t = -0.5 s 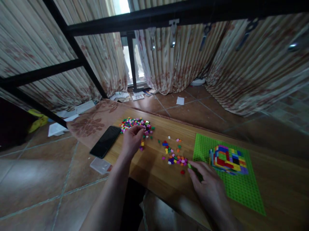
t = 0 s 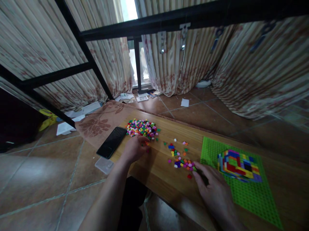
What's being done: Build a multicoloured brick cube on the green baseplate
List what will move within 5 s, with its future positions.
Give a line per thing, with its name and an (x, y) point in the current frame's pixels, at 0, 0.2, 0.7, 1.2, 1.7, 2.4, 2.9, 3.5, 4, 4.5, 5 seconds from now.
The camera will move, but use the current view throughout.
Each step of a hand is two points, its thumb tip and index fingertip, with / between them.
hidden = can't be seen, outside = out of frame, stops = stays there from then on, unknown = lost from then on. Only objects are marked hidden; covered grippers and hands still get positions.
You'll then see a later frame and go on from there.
small light blue brick: hidden hidden (178, 151) (210, 168) (225, 170) (240, 166) (232, 166) hidden hidden (230, 166) (230, 166)
small yellow brick: hidden hidden (178, 145) (210, 162) (217, 177) hidden hidden hidden hidden (206, 162) (212, 164)
left hand: (148, 146)/(151, 143) (148, 147)/(151, 146) (177, 146)/(183, 143) (207, 156)/(217, 155) (235, 171)/(231, 176) (231, 167)/(236, 169) (233, 173)/(234, 164) (232, 179)/(233, 167) (228, 182)/(233, 169) (215, 149)/(218, 154) (208, 144)/(224, 154)
right hand: (194, 172)/(193, 163) (196, 172)/(194, 164) (210, 171)/(205, 164) (212, 172)/(211, 165) (233, 177)/(230, 168) (245, 172)/(243, 164) (239, 171)/(237, 162) (241, 164)/(254, 156) (239, 164)/(253, 155) (266, 170)/(272, 162) (215, 168)/(215, 160)

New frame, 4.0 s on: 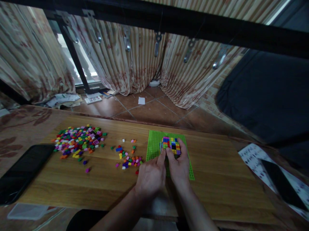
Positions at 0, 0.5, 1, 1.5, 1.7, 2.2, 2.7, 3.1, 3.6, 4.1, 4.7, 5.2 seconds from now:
small yellow brick: hidden (149, 156) (153, 156) (157, 155) (159, 154) (164, 150) (165, 151) (165, 151) (165, 151) (165, 151) (165, 151) hidden
small bunch of loose bricks: (128, 157) (128, 157) (128, 157) (128, 157) (128, 157) (128, 157) (128, 157) (128, 157) (128, 157) (128, 157) (123, 156) (99, 150)
left hand: (164, 166)/(168, 154) (150, 143)/(155, 146) (144, 141)/(157, 145) (157, 153)/(159, 157) (158, 153)/(159, 156) (161, 152)/(163, 151) (163, 159)/(167, 152) (163, 161)/(166, 151) (160, 165)/(166, 151) (159, 163)/(161, 151) (148, 160)/(151, 155) (119, 149)/(121, 145)
right hand: (169, 148)/(178, 139) (182, 148)/(186, 140) (153, 159)/(152, 152) (158, 158)/(157, 152) (159, 158)/(159, 151) (165, 154)/(165, 149) (167, 155)/(167, 147) (168, 149)/(173, 141) (168, 148)/(173, 139) (187, 144)/(187, 140) (191, 150)/(191, 147) (188, 152)/(188, 148)

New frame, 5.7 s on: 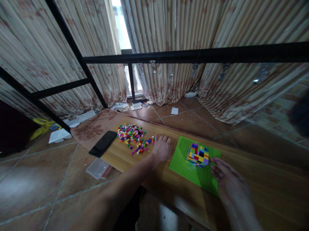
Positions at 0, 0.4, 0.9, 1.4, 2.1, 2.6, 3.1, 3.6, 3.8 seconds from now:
small bunch of loose bricks: (142, 146) (135, 138) hidden hidden hidden hidden hidden hidden hidden
left hand: (172, 145)/(171, 144) (151, 137)/(152, 138) (147, 150)/(148, 147) (138, 138)/(139, 133) (192, 150)/(194, 145) (187, 149)/(192, 151) (184, 148)/(190, 153) stops
right hand: (215, 162)/(217, 160) (214, 161)/(216, 160) (214, 161)/(215, 159) (215, 161)/(216, 159) (195, 159)/(203, 145) (201, 160)/(209, 146) (185, 162)/(194, 147) (199, 162)/(214, 147) (195, 162)/(204, 149)

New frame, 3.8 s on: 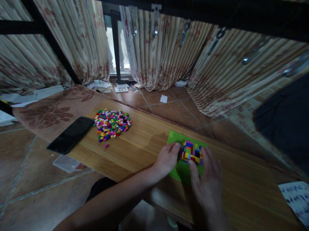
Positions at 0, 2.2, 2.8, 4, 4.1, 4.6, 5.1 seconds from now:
green baseplate: (187, 158) (231, 164) (215, 158) (194, 167) (195, 167) (194, 166) (202, 166)
multicoloured brick cube: (192, 153) hidden (245, 162) (206, 158) (206, 158) (210, 159) (227, 158)
left hand: (179, 144)/(183, 149) (189, 153)/(187, 151) (185, 138)/(185, 140) (186, 164)/(189, 160) (186, 164)/(189, 160) (187, 167)/(189, 161) (186, 162)/(188, 158)

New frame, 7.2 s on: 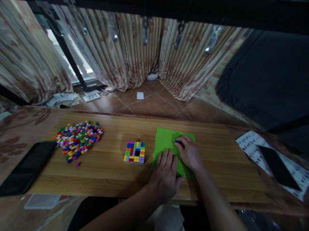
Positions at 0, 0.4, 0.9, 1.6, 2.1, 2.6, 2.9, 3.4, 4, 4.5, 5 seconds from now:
green baseplate: (175, 152) (175, 152) (175, 152) (175, 152) (173, 154) (173, 155) (173, 155) (173, 155) (173, 155) (173, 154) (165, 157)
multicoloured brick cube: (135, 153) (135, 153) (136, 149) (116, 136) (121, 132) (132, 134) (133, 137) (127, 137) (125, 136) (140, 141) (167, 145)
flat dark blue brick: (180, 142) (182, 137) (153, 146) (137, 151) stops
left hand: (183, 179)/(177, 158) (181, 173)/(181, 159) (146, 149)/(134, 130) (110, 134)/(111, 134) (116, 128)/(119, 126) (132, 133)/(131, 131) (136, 135)/(129, 127) (135, 136)/(123, 125) (135, 136)/(122, 125) (144, 140)/(134, 129) (180, 149)/(161, 134)
right hand: (175, 143)/(175, 143) (185, 134)/(182, 136) (152, 148)/(149, 144) (144, 153)/(138, 144) (154, 155)/(161, 141) (158, 144)/(160, 135) (157, 142)/(155, 136) (159, 144)/(158, 140) (159, 144)/(157, 141) (182, 145)/(188, 140) (176, 155)/(173, 137)

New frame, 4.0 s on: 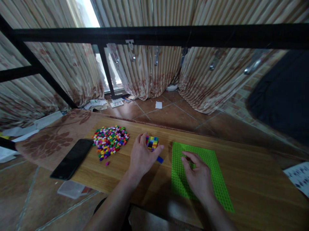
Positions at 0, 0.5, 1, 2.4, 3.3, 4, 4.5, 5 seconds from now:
green baseplate: (199, 175) (195, 171) (188, 172) stops
multicoloured brick cube: (151, 144) (164, 151) (188, 159) (196, 166) (194, 165) (186, 161) stops
left hand: (160, 145)/(148, 133) (171, 150)/(160, 138) (209, 168)/(187, 147) (163, 165)/(167, 156) (200, 171)/(198, 155) (169, 163)/(167, 148) (152, 158)/(154, 154) (122, 154)/(125, 146)
right hand: (184, 157)/(181, 154) (208, 163)/(215, 158) (203, 174)/(200, 152) (192, 178)/(197, 157) (194, 176)/(195, 155) (207, 179)/(210, 153) (210, 178)/(205, 160) (202, 169)/(200, 160)

